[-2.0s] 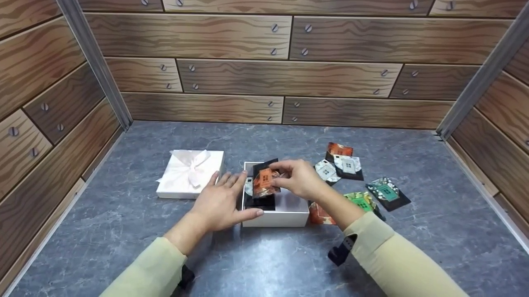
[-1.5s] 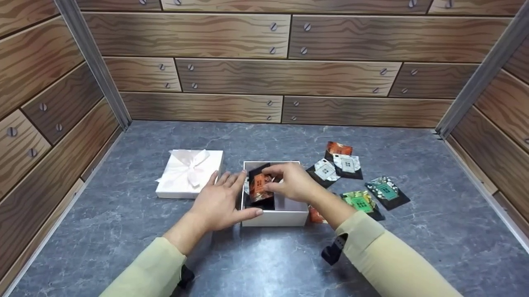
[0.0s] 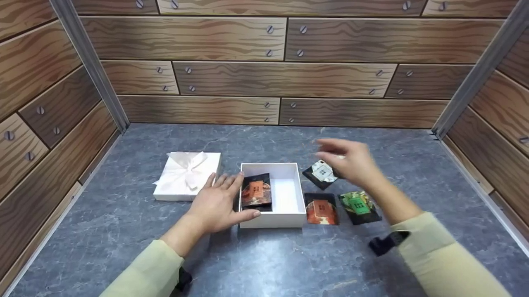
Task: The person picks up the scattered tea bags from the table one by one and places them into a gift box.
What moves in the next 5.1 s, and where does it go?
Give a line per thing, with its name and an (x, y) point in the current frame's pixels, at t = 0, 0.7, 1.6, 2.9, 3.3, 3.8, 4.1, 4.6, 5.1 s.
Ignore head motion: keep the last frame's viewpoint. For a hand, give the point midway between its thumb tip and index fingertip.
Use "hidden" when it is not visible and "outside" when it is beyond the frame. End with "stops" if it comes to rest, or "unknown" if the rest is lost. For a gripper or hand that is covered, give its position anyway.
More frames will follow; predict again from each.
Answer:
right hand: (322, 154) (391, 173) (388, 186) (386, 190) (386, 189) (388, 187) (389, 187) (389, 187) (396, 182)

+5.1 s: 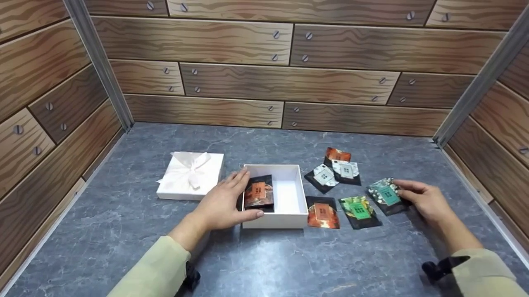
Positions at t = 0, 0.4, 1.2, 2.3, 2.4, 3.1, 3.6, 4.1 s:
teal and black tea bag: (388, 196) (396, 182) (317, 167) (262, 186) (261, 187) stops
right hand: (397, 188) (401, 180) (331, 168) (275, 185) (274, 186) (275, 186) (323, 163) (365, 183)

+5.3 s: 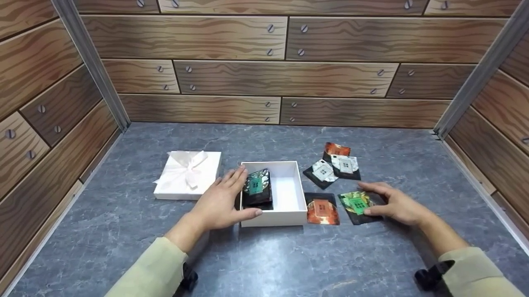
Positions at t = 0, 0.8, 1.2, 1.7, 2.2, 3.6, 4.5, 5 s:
green and black tea bag: (360, 207) (359, 204) (359, 203) (360, 202) (358, 201) (308, 164) (267, 177) (262, 180)
right hand: (365, 199) (364, 200) (365, 198) (368, 196) (368, 197) (321, 165) (280, 175) (273, 177)

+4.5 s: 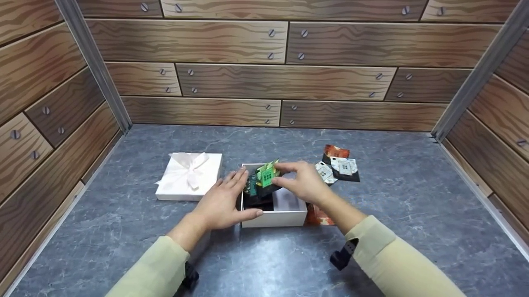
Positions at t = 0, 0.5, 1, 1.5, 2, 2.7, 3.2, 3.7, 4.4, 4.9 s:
green and black tea bag: (268, 178) (263, 182) (258, 184) stops
right hand: (280, 176) (273, 179) (268, 182) (274, 174) (327, 154) (365, 157) (359, 165) (356, 167) stops

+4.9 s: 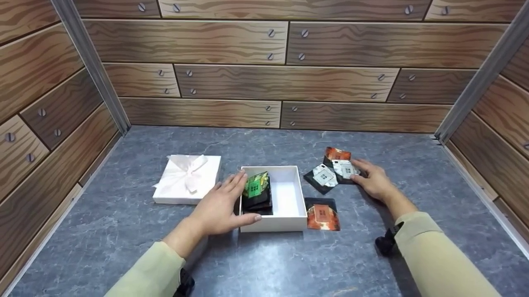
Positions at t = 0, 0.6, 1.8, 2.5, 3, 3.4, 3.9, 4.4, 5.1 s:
white and black tea bag: (345, 171) (346, 172) (360, 169) (325, 155) (283, 170) (268, 180) (262, 183) (258, 185) (256, 186)
right hand: (356, 171) (357, 172) (368, 166) (336, 159) (295, 172) (280, 181) (274, 184) (269, 186) (276, 180)

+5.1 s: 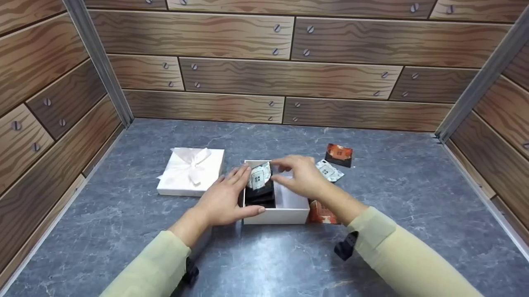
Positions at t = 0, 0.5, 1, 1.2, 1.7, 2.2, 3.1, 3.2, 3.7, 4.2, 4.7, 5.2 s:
white and black tea bag: (329, 172) (329, 172) (329, 172) (329, 172) (326, 173) (326, 172) (327, 171) (328, 171) (330, 171) (335, 171) (338, 169) (340, 168)
right hand: (279, 174) (326, 159) (345, 167) (343, 169) (339, 172) (337, 173) (337, 175) (337, 175) (337, 173) (342, 171) (352, 168) (355, 166)

